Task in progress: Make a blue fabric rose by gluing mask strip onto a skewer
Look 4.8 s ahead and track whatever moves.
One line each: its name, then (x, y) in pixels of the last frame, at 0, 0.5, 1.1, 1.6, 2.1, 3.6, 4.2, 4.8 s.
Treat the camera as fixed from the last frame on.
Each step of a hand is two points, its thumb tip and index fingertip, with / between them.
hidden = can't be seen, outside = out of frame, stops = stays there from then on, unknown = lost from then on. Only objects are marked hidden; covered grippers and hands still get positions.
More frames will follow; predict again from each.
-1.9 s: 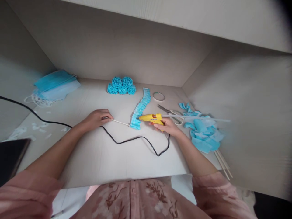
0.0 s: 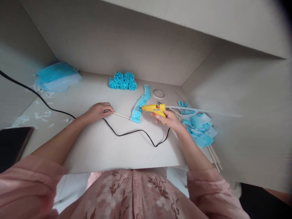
yellow hot glue gun: (156, 109) (152, 116) (155, 115) stops
right hand: (155, 117)/(152, 115) (152, 121)/(150, 121) (154, 121)/(153, 121) (155, 121)/(154, 121) (154, 122)/(153, 121) (152, 120)/(152, 123) stops

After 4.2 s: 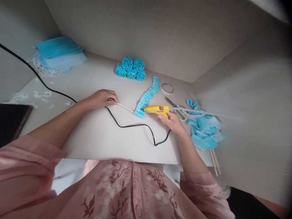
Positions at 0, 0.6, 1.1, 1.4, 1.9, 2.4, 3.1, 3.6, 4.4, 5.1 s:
yellow hot glue gun: (159, 110) (161, 111) (169, 108) (171, 105) (169, 105) (164, 98) (155, 104) (154, 105) (153, 99) (157, 95)
wooden skewer: (124, 107) (125, 107) (125, 107) (125, 106) (125, 104) (119, 96) (122, 101) (121, 102) (121, 98) (122, 98)
ruffled blue mask strip: (147, 96) (148, 97) (148, 96) (148, 95) (149, 95) (146, 92) (147, 93) (147, 93) (147, 90) (147, 88)
left hand: (118, 103)/(117, 105) (118, 103)/(117, 105) (118, 102)/(117, 104) (118, 101)/(118, 103) (119, 100)/(119, 102) (112, 92)/(113, 95) (116, 97)/(116, 99) (115, 98)/(116, 100) (115, 95)/(116, 97) (114, 95)/(116, 97)
right hand: (157, 116)/(158, 118) (159, 117)/(159, 118) (167, 114)/(164, 116) (170, 111)/(165, 112) (168, 110)/(163, 112) (162, 107)/(159, 106) (154, 112)/(152, 111) (154, 111)/(152, 111) (152, 106)/(152, 106) (155, 105)/(153, 100)

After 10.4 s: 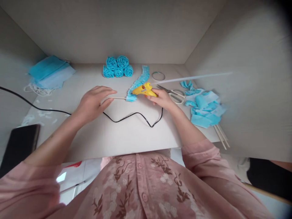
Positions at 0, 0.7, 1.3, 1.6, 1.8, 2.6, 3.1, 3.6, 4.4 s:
yellow hot glue gun: (145, 90) (149, 88) (148, 89) (147, 91) (147, 90) (147, 90) (153, 81) (153, 88) (143, 93)
wooden skewer: (115, 98) (117, 99) (116, 99) (116, 99) (117, 98) (117, 98) (116, 98) (113, 102) (110, 105)
ruffled blue mask strip: (139, 82) (139, 83) (139, 83) (138, 83) (139, 83) (138, 83) (136, 86) (136, 88) (133, 89)
left hand: (111, 99)/(115, 93) (108, 97)/(109, 99) (108, 98)/(108, 99) (108, 98)/(108, 99) (108, 98)/(109, 99) (107, 98)/(109, 99) (106, 96)/(108, 98) (103, 100)/(103, 102) (99, 105)/(100, 106)
right hand: (146, 97)/(145, 96) (149, 95)/(149, 95) (148, 96)/(147, 95) (148, 98)/(147, 97) (148, 98)/(147, 97) (148, 97)/(147, 97) (153, 89)/(151, 89) (156, 100)/(151, 95) (144, 103)/(142, 100)

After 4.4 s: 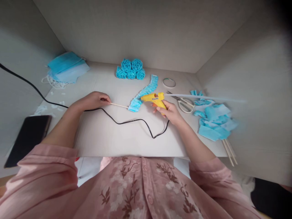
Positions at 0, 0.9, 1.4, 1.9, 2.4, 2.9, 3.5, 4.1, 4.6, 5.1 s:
yellow hot glue gun: (155, 98) (158, 97) (156, 98) (155, 99) (154, 99) (152, 103) (155, 101) (160, 95) (158, 97) (150, 103)

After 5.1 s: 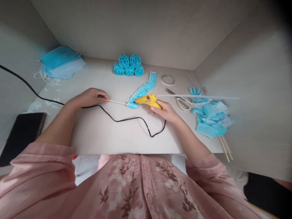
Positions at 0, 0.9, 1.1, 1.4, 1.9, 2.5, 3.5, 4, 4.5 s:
yellow hot glue gun: (149, 100) (149, 102) (150, 101) (151, 102) (152, 102) (156, 97) (153, 98) (157, 95) (153, 98)
right hand: (151, 108)/(149, 106) (151, 109)/(149, 106) (151, 108)/(149, 106) (153, 109)/(151, 107) (154, 109)/(151, 107) (156, 105)/(153, 103) (154, 104)/(152, 104) (156, 102)/(155, 103) (153, 103)/(152, 104)

